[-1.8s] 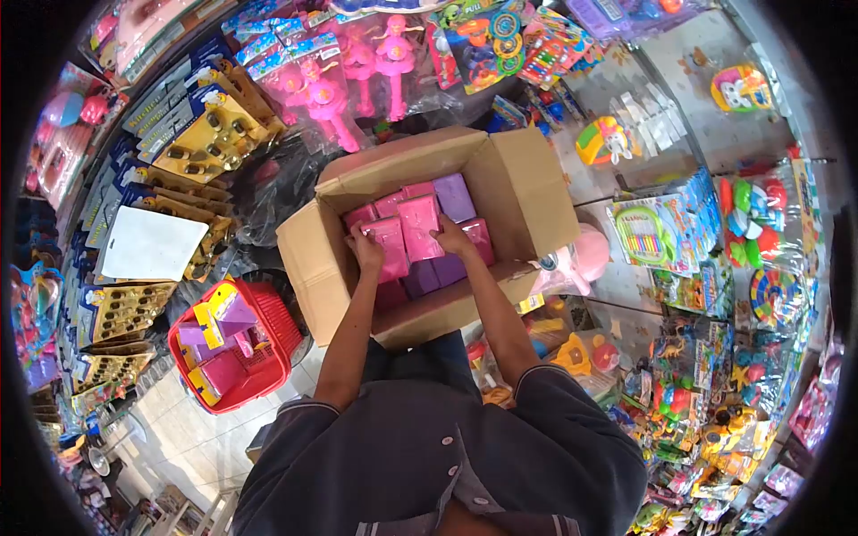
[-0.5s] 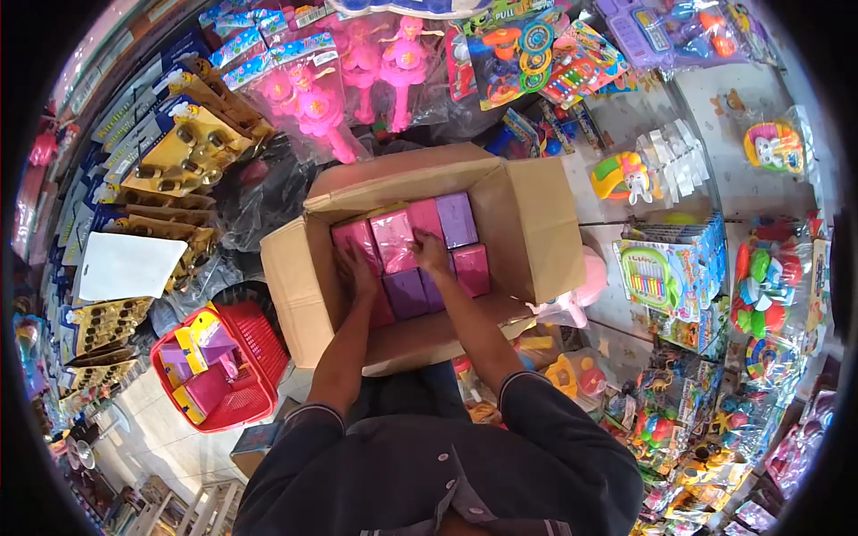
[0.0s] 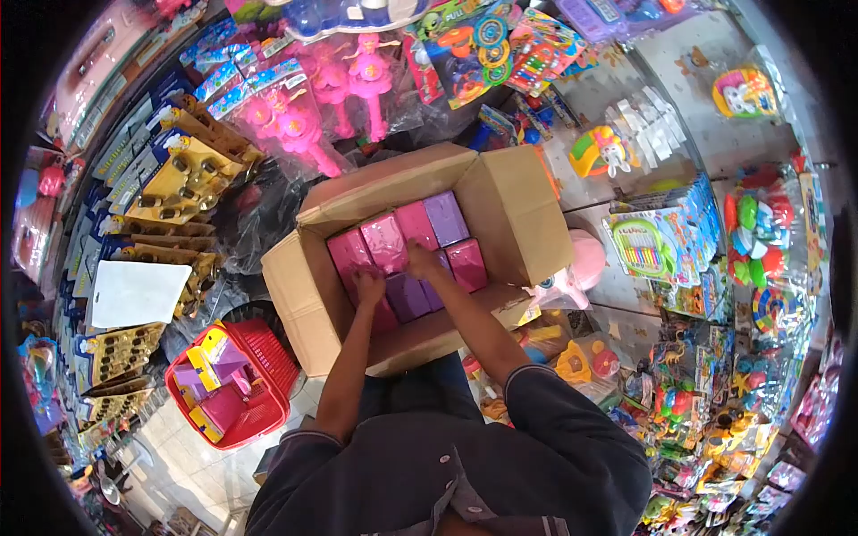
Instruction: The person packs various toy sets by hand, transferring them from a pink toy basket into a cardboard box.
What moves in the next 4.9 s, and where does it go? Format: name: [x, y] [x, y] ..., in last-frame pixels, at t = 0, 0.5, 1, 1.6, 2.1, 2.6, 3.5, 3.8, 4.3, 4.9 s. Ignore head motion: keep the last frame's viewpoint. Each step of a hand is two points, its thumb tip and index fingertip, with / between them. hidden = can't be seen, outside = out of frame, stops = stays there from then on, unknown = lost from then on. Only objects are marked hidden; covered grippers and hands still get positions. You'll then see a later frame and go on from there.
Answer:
pink toy phone pack: [221, 409] [221, 409] [221, 409] [221, 409] [221, 409] [221, 409] [225, 410] [214, 414] [200, 423] [254, 422]
purple toy phone pack: [196, 379] [196, 379] [196, 379] [196, 379] [196, 379] [196, 379] [200, 396] [209, 403] [217, 434] [296, 454]
left hand: [381, 274]/[361, 259] [417, 337]/[417, 326] [391, 388]/[397, 379] [338, 445]/[346, 436] [212, 428]/[218, 420] [198, 432]/[192, 419] [218, 429]/[205, 411] [205, 437]/[191, 419] [184, 447]/[170, 431] [225, 452]/[221, 433]
right hand: [400, 266]/[412, 246] [433, 328]/[432, 315] [424, 398]/[424, 383] [353, 457]/[351, 442] [230, 432]/[227, 419] [200, 430]/[200, 416] [196, 411]/[197, 391] [205, 419]/[206, 402] [225, 458]/[224, 444] [293, 473]/[300, 447]

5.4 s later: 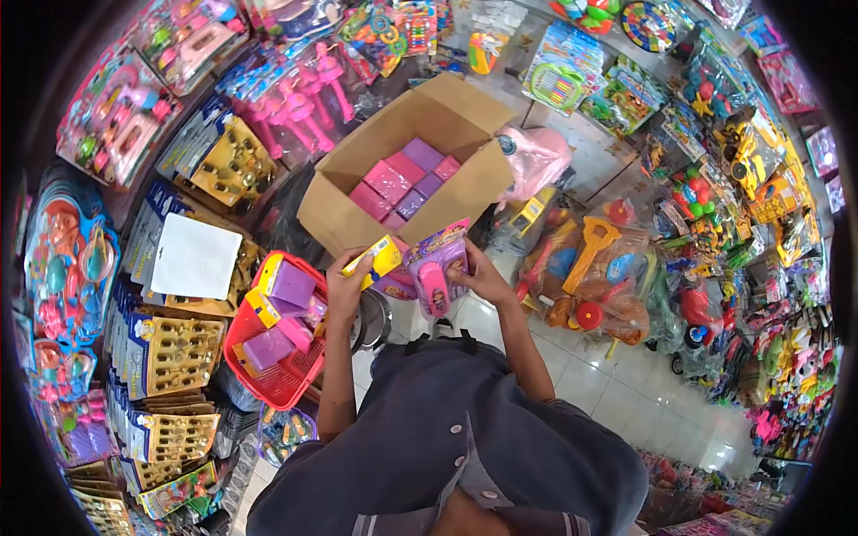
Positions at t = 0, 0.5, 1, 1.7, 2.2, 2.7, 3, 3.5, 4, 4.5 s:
pink toy phone pack: [389, 272] [403, 232] [404, 177] [402, 170] [398, 162] [400, 159] stops
purple toy phone pack: [437, 272] [447, 240] [444, 180] [428, 156] [424, 147] stops
left hand: [368, 255]/[369, 250] [388, 220]/[384, 209] [387, 164]/[405, 160] [401, 156]/[391, 164] [418, 153]/[384, 166] [414, 155]/[379, 155] [405, 154]/[380, 157] [395, 163]/[395, 161] [409, 167]/[409, 174] [452, 260]/[449, 261]
right hand: [447, 272]/[447, 237] [460, 217]/[454, 212] [446, 152]/[443, 156] [435, 130]/[421, 145] [413, 134]/[430, 128] [420, 141]/[429, 132] [419, 151]/[423, 138] [416, 172]/[419, 155] [417, 161]/[416, 163] [465, 282]/[467, 280]

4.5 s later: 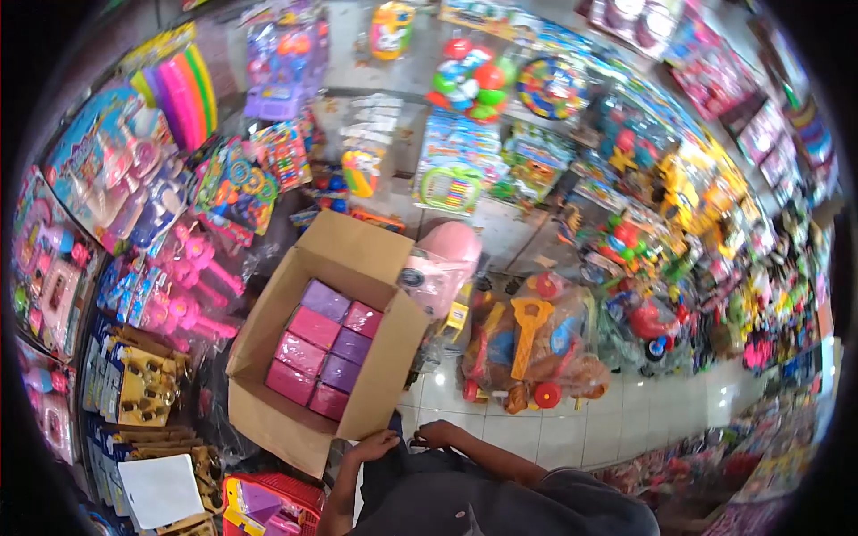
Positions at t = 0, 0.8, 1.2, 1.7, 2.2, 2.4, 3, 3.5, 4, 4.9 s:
purple toy phone pack: [248, 511] [248, 511] [248, 511] [248, 511] [248, 511] [248, 511] [249, 520] outside outside [390, 505]
purple toy phone pack: [259, 497] [259, 497] [259, 497] [259, 497] [259, 497] [259, 497] [250, 499] [252, 523] outside [435, 499]
left hand: [399, 440]/[396, 434] [395, 499]/[390, 497] outside outside outside outside [268, 520]/[253, 510] outside outside [375, 506]/[359, 491]
right hand: [418, 446]/[419, 439] [446, 498]/[446, 493] [418, 504]/[425, 499] [384, 514]/[394, 511] outside [275, 529]/[272, 521] [259, 509]/[252, 482] [246, 519]/[243, 502] outside [443, 495]/[441, 483]

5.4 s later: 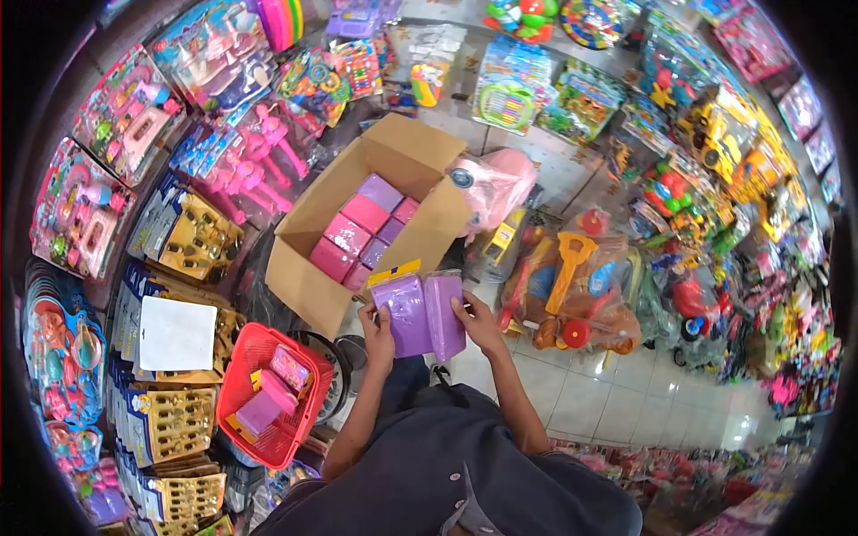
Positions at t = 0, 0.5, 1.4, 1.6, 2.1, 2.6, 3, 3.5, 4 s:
purple toy phone pack: [404, 312] [346, 228] [362, 270] stops
purple toy phone pack: [445, 314] [387, 224] [381, 247] stops
left hand: [383, 307]/[379, 302] [332, 228]/[331, 229] [362, 274]/[339, 278] [354, 271]/[336, 256] [376, 266]/[354, 257] [348, 238]/[351, 235] [359, 227]/[365, 225] [448, 334]/[451, 332] [410, 396]/[408, 397]
right hand: [452, 302]/[455, 295] [387, 212]/[395, 205] [380, 242]/[379, 222] [386, 245]/[388, 240] [378, 256]/[356, 247] [366, 224]/[362, 222] [441, 272]/[442, 274] [449, 375]/[451, 374] [436, 427]/[438, 427]

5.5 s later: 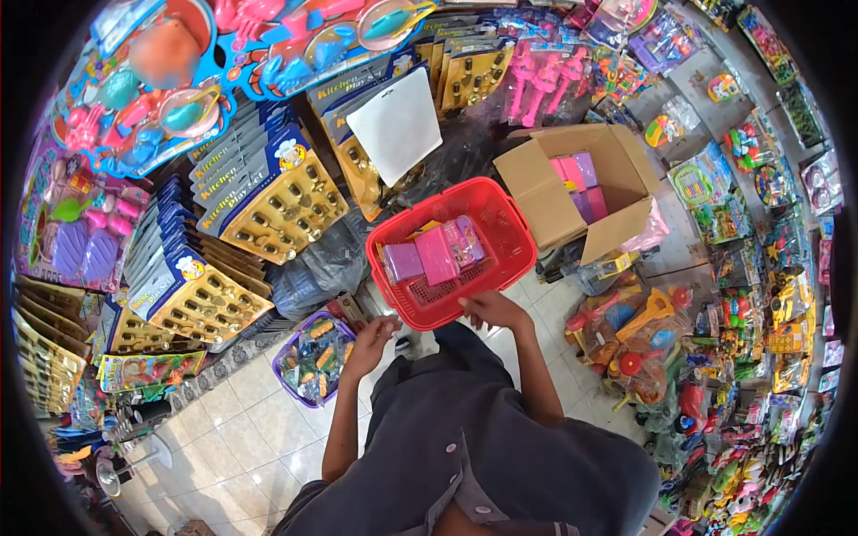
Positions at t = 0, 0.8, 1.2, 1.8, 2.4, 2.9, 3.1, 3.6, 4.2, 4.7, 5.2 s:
purple toy phone pack: [402, 261] [405, 249] [411, 249] [426, 245] [528, 301] [611, 293] [614, 296] [612, 245] [600, 183] [589, 201] [587, 205]
pink toy phone pack: [436, 255] [435, 253] [449, 252] [496, 265] [568, 324] [642, 309] [639, 306] [635, 248] [634, 171] [606, 194] [602, 191]
left hand: [391, 325]/[398, 320] [408, 255]/[408, 254] [406, 253]/[399, 253] [393, 256]/[396, 250] [511, 290]/[510, 286] [606, 269]/[599, 266] [609, 271]/[606, 271] [607, 216]/[606, 225] [593, 167]/[592, 173] [575, 191]/[573, 192] [585, 209]/[580, 207]
right hand: [461, 301]/[470, 316] [437, 254]/[454, 239] [452, 248]/[459, 234] [517, 277]/[519, 255] [585, 338]/[587, 322] [658, 321]/[658, 311] [656, 312]/[655, 302] [649, 248]/[643, 240] [642, 173]/[644, 151] [614, 190]/[607, 173] [605, 203]/[602, 201]

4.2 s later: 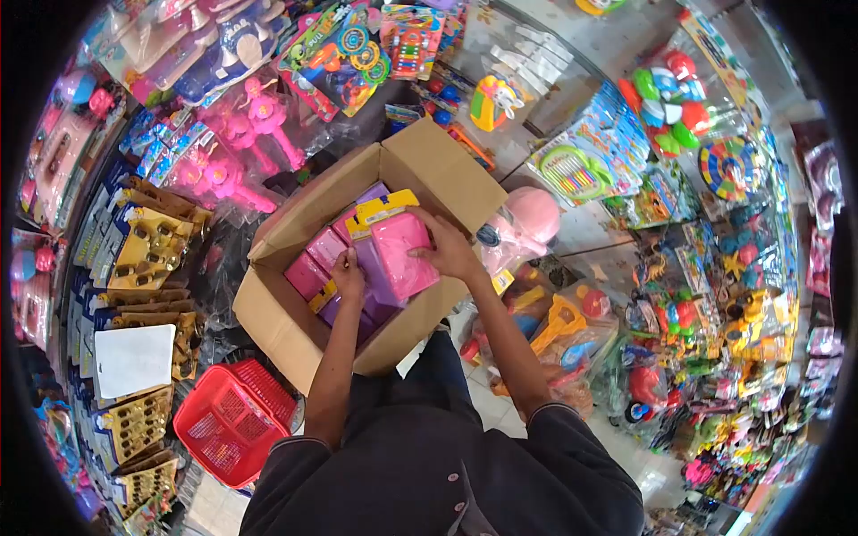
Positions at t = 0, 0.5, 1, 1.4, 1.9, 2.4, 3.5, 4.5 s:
purple toy phone pack: [371, 268] [387, 272] [395, 268] stops
pink toy phone pack: [402, 251] [414, 248] [414, 237] [418, 243] stops
pink toy phone pack: [252, 398] [252, 398] [252, 398] [252, 398] [252, 398] [252, 398] [250, 400] [214, 431]
left hand: [352, 249]/[359, 253] [364, 265]/[360, 269] [392, 276]/[387, 273] [375, 275]/[382, 276] [376, 325]/[384, 319] [354, 416]/[363, 409] [240, 409]/[244, 404] [202, 447]/[188, 433]
right hand: [413, 254]/[412, 207] [424, 240]/[406, 217] [413, 264]/[415, 255] [400, 269]/[399, 250] [394, 345]/[395, 325] [388, 421]/[388, 404] [252, 406]/[255, 393] [232, 445]/[225, 432]

